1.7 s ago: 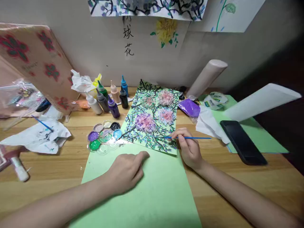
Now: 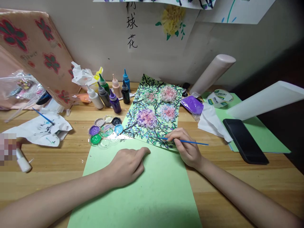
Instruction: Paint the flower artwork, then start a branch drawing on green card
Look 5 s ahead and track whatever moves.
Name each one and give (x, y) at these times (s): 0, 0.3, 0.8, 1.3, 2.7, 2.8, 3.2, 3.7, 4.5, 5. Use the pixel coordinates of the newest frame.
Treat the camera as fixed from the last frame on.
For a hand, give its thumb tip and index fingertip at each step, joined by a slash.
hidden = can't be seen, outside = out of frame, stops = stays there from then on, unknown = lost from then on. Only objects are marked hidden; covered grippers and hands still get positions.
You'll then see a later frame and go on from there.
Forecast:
thin blue paintbrush: (182, 141) (181, 140) (184, 140) (189, 137) (142, 148) (166, 150) (199, 140) (187, 146) (190, 147) (183, 152)
left hand: (140, 160)/(147, 153) (140, 160)/(148, 154) (140, 160)/(147, 154) (140, 161)/(147, 154) (141, 164)/(143, 160) (140, 162)/(145, 156) (140, 160)/(148, 154) stops
right hand: (176, 140)/(168, 142) (175, 139)/(168, 141) (178, 139)/(171, 141) (182, 135)/(174, 138) (142, 149)/(132, 143) (161, 148)/(151, 142) (195, 138)/(185, 140) (183, 145)/(173, 146) (184, 147)/(174, 147) (177, 153)/(167, 150)

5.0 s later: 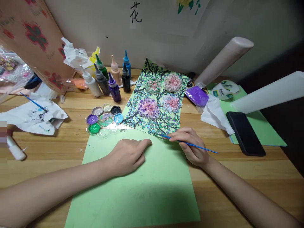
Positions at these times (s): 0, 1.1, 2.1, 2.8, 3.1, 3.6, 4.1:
thin blue paintbrush: (186, 143) (198, 132) (204, 132) (133, 127) (133, 128) (190, 120) (202, 131)
left hand: (142, 151)/(148, 145) (141, 151)/(148, 145) (141, 152)/(148, 146) (145, 156)/(145, 151) (144, 156)/(143, 153) (141, 154)/(145, 149) (141, 151)/(148, 145)
right hand: (180, 144)/(169, 141) (193, 130)/(182, 133) (206, 130)/(190, 133) (129, 127)/(122, 127) (129, 129)/(121, 127) (176, 119)/(172, 119) (188, 128)/(184, 133)

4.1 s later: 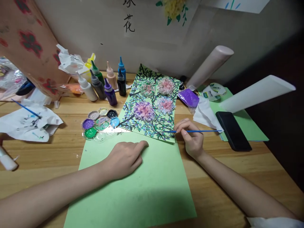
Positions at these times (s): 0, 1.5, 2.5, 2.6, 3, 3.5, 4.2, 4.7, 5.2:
thin blue paintbrush: (194, 131) (195, 129) (198, 133) (194, 134) (193, 134) (191, 134) (140, 130) (127, 123) (191, 120)
left hand: (138, 153)/(145, 147) (138, 153)/(145, 147) (139, 153)/(145, 146) (139, 153)/(145, 146) (139, 153)/(145, 146) (138, 153)/(145, 147) (139, 157)/(141, 151) (140, 158)/(141, 152) (137, 154)/(144, 147)
right hand: (182, 129)/(178, 134) (186, 127)/(182, 134) (187, 130)/(182, 136) (182, 132)/(176, 137) (182, 132)/(175, 138) (179, 132)/(174, 137) (134, 131)/(130, 132) (123, 124)/(121, 127) (178, 120)/(176, 117)

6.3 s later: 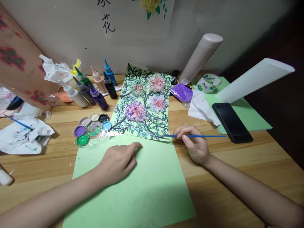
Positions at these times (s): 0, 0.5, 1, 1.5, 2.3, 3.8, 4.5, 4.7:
right hand: (182, 135)/(179, 138) (184, 133)/(180, 136) (185, 132)/(183, 136) (187, 132)/(184, 137) (186, 130)/(182, 134) (180, 132)/(175, 134) (181, 130)/(176, 132) (185, 129)/(180, 131)

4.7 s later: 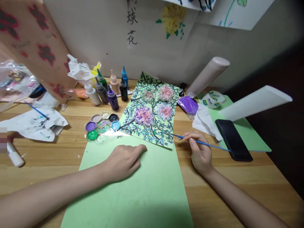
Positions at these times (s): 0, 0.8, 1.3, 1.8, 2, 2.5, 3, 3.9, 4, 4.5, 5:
thin blue paintbrush: (199, 142) (131, 130) (169, 120) (188, 133) (187, 132) (189, 133) (188, 132) (134, 128) (152, 124) (183, 135) (188, 134)
left hand: (136, 157)/(144, 151) (139, 163)/(142, 154) (136, 161)/(141, 155) (136, 157)/(143, 152) (136, 157)/(143, 152) (136, 157)/(143, 152) (136, 158)/(143, 153) (137, 161)/(141, 155) (136, 161)/(142, 154) (136, 158)/(143, 152) (136, 157)/(143, 152)
right hand: (191, 138)/(185, 140) (128, 132)/(123, 132) (164, 120)/(158, 119) (183, 132)/(179, 135) (182, 132)/(177, 134) (183, 131)/(179, 135) (184, 130)/(180, 134) (135, 131)/(127, 130) (150, 125)/(142, 124) (180, 132)/(174, 135) (185, 132)/(180, 136)

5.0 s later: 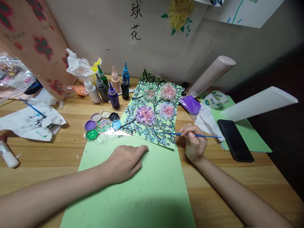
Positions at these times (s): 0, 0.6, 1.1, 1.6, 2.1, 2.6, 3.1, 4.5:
thin blue paintbrush: (192, 135) (195, 135) (197, 128) (191, 127) (191, 128) (189, 126) (188, 124) (128, 127)
right hand: (189, 133)/(183, 137) (190, 131)/(184, 136) (192, 125)/(187, 128) (188, 125)/(182, 128) (189, 125)/(183, 128) (187, 123)/(179, 126) (186, 122)/(180, 124) (127, 127)/(121, 130)

